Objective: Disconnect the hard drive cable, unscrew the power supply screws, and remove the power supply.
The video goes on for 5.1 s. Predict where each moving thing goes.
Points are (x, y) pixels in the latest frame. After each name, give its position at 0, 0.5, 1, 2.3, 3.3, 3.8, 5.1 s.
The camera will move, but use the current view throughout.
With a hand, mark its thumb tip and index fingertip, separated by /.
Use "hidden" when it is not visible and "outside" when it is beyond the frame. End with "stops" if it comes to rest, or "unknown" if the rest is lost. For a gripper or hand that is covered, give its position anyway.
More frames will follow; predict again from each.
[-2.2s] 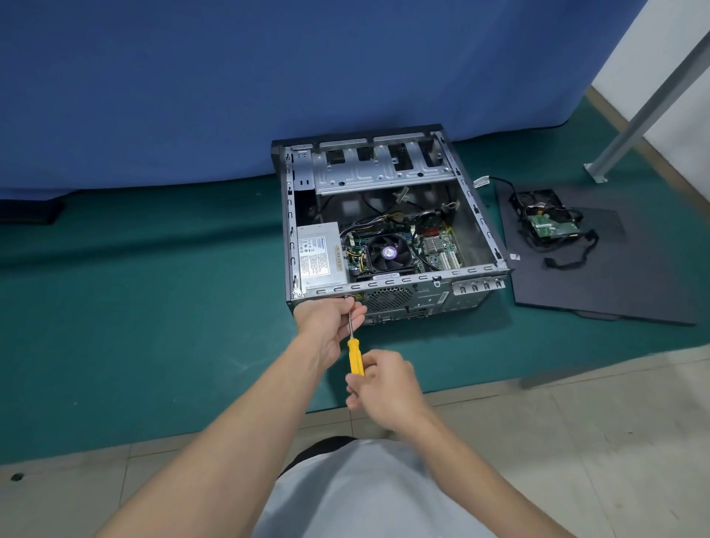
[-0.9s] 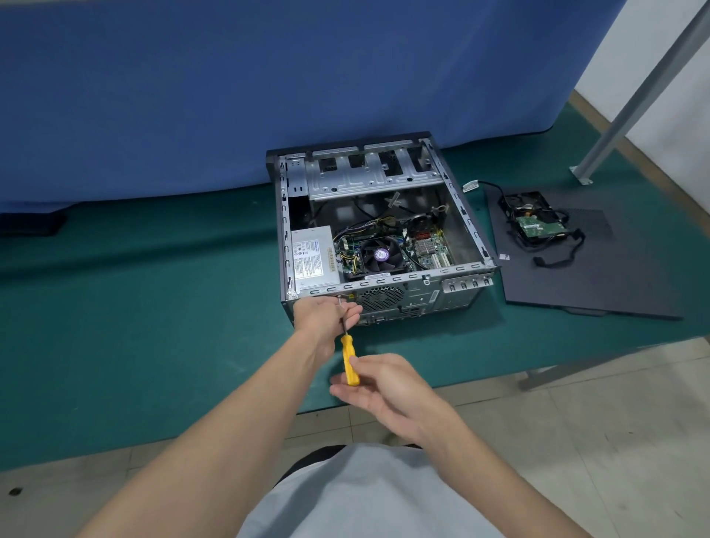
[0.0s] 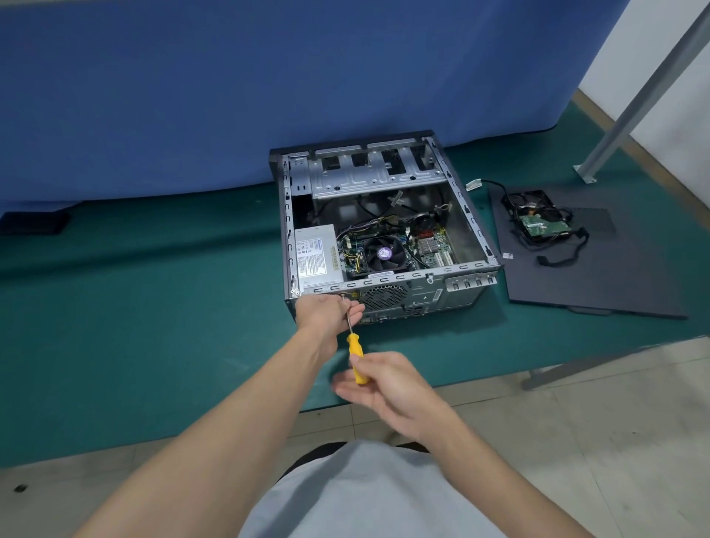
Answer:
yellow-handled screwdriver: (355, 345) (351, 345) (352, 342) (359, 342) (353, 343) (356, 343) (461, 282)
small metal screw: (343, 297) (342, 298) (342, 298) (343, 298) (343, 298) (345, 299) (426, 286)
left hand: (345, 306)/(346, 302) (346, 307)/(349, 302) (349, 308)/(351, 302) (348, 312)/(347, 302) (349, 311)/(348, 303) (348, 299)/(349, 301) (418, 286)/(418, 293)
right hand: (346, 360)/(342, 366) (343, 362)/(337, 366) (346, 359)/(340, 365) (348, 355)/(344, 363) (344, 360)/(342, 363) (346, 357)/(352, 352) (425, 290)/(426, 287)

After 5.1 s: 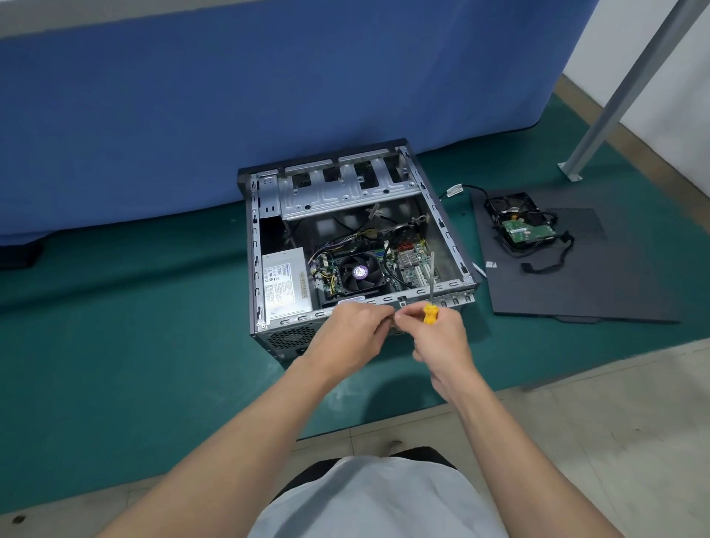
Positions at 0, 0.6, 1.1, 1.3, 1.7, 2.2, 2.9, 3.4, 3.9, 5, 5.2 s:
yellow-handled screwdriver: (430, 310) (464, 221) (444, 211) (451, 204) (446, 224) (304, 368) (291, 405) (289, 408) (290, 404) stops
left hand: (386, 315)/(388, 321) (372, 258)/(359, 296) (368, 267)/(354, 299) (368, 265)/(356, 295) (355, 281)/(354, 278) (258, 311)/(246, 326) (280, 365)/(289, 362) stops
right hand: (394, 319)/(393, 316) (457, 229)/(456, 231) (451, 216)/(448, 216) (450, 212)/(459, 211) (437, 225)/(441, 230) (296, 374)/(291, 387) (291, 401)/(282, 407) stops

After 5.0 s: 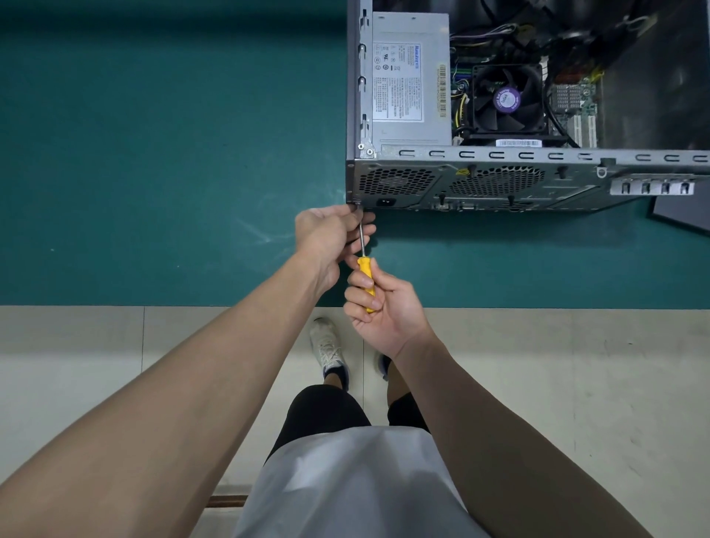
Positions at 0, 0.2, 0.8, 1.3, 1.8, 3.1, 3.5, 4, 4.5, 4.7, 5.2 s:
right hand: (365, 263)/(351, 265) (365, 263)/(350, 265) (362, 263)/(351, 267) (362, 262)/(355, 267) (354, 287)/(347, 286) (353, 286)/(350, 282) (352, 289)/(350, 284) (355, 287)/(346, 283) (357, 291)/(355, 283) (340, 291)/(354, 280) (356, 279)/(379, 284)

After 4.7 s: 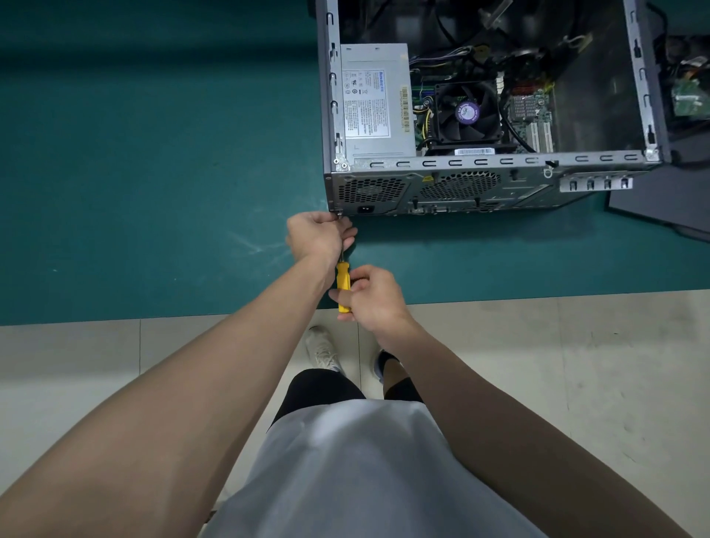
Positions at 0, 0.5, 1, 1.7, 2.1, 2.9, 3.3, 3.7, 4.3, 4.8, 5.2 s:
yellow-handled screwdriver: (343, 273) (355, 269) (409, 283) (638, 163) outside (617, 51) (579, 129) (678, 114) hidden hidden hidden
power supply cable bundle: (443, 57) (443, 57) (443, 57) (443, 57) (443, 57) (443, 57) (443, 57) (443, 57) (457, 60) (441, 77) (440, 77)
small metal screw: (338, 215) (340, 217) (352, 222) (574, 162) (582, 111) (590, 58) (590, 58) hidden hidden hidden hidden
left hand: (342, 224)/(344, 221) (342, 217)/(343, 221) (353, 222)/(360, 226) (536, 168)/(540, 150) (521, 89)/(488, 116) (504, 89)/(479, 118) (496, 93)/(482, 119) (436, 57)/(421, 15) (445, 9)/outside (437, 32)/outside (429, 37)/outside
right hand: (328, 293)/(340, 283) (342, 282)/(363, 284) (400, 303)/(404, 302) (580, 154)/(573, 167) (670, 75)/(661, 80) (605, 61)/(604, 57) (601, 146)/(587, 127) outside (512, 50)/(503, 56) (490, 42)/(473, 44) (487, 50)/(473, 40)

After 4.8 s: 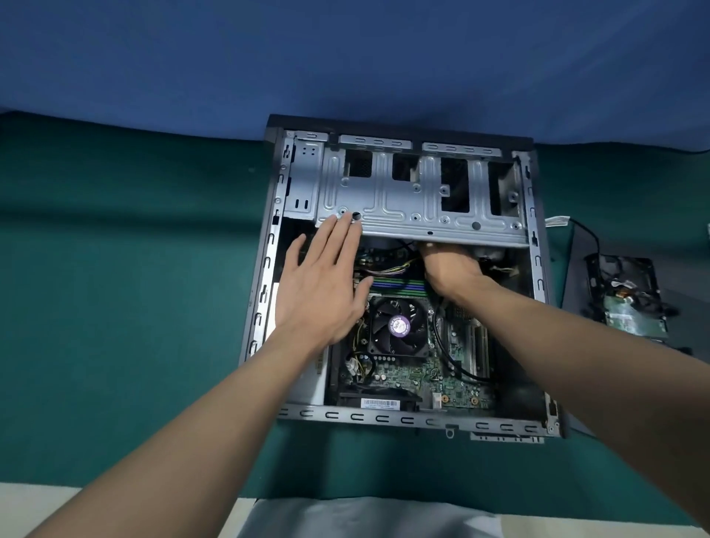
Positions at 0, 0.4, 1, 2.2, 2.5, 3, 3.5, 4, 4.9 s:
power supply cable bundle: (392, 268) (390, 269) (391, 269) (390, 268) (392, 272) (381, 278) (381, 278) (369, 278) (372, 278)
left hand: (369, 271)/(349, 218) (362, 272)/(348, 218) (361, 272)/(347, 219) (360, 271)/(349, 220) (361, 273)/(352, 220) (347, 346)/(345, 331) (332, 355)/(357, 344) (320, 372)/(355, 370) (324, 375)/(348, 372)
right hand: (433, 255)/(422, 246) (431, 257)/(421, 245) (434, 266)/(421, 246) (429, 259)/(423, 250) (443, 286)/(439, 272) (375, 348)/(352, 334) (367, 362)/(354, 340) (361, 365)/(370, 368) (360, 356)/(369, 367)

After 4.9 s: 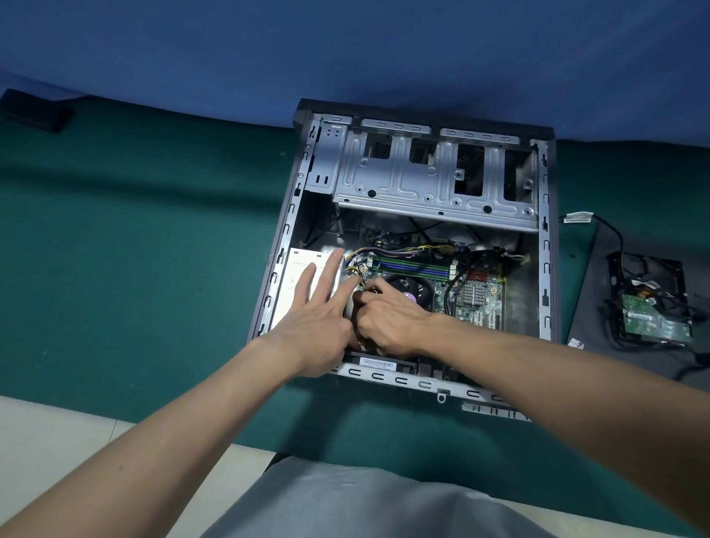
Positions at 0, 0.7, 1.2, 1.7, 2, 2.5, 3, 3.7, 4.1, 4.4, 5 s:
silver power supply unit: (304, 288) (304, 288) (304, 288) (304, 288) (304, 288) (304, 288) (304, 288) (312, 296) (314, 284) (312, 282) (308, 269)
power supply cable bundle: (383, 253) (380, 251) (379, 251) (379, 251) (380, 253) (387, 244) (394, 255) (405, 251) stops
left hand: (329, 334)/(353, 338) (332, 334)/(354, 337) (333, 335)/(350, 337) (333, 334)/(352, 331) (335, 333)/(358, 332) (330, 335)/(367, 330) (336, 369)/(315, 284) (274, 340)/(299, 297) (257, 341)/(293, 301) (270, 337)/(296, 300) (290, 282)/(263, 256)
right hand: (366, 325)/(374, 338) (369, 330)/(373, 341) (363, 334)/(383, 340) (375, 344)/(385, 347) (367, 330)/(371, 334) (421, 269)/(410, 246) (428, 292)/(422, 289) (315, 372)/(332, 305) (335, 363)/(341, 308) (309, 373)/(329, 297) (297, 338)/(274, 224)

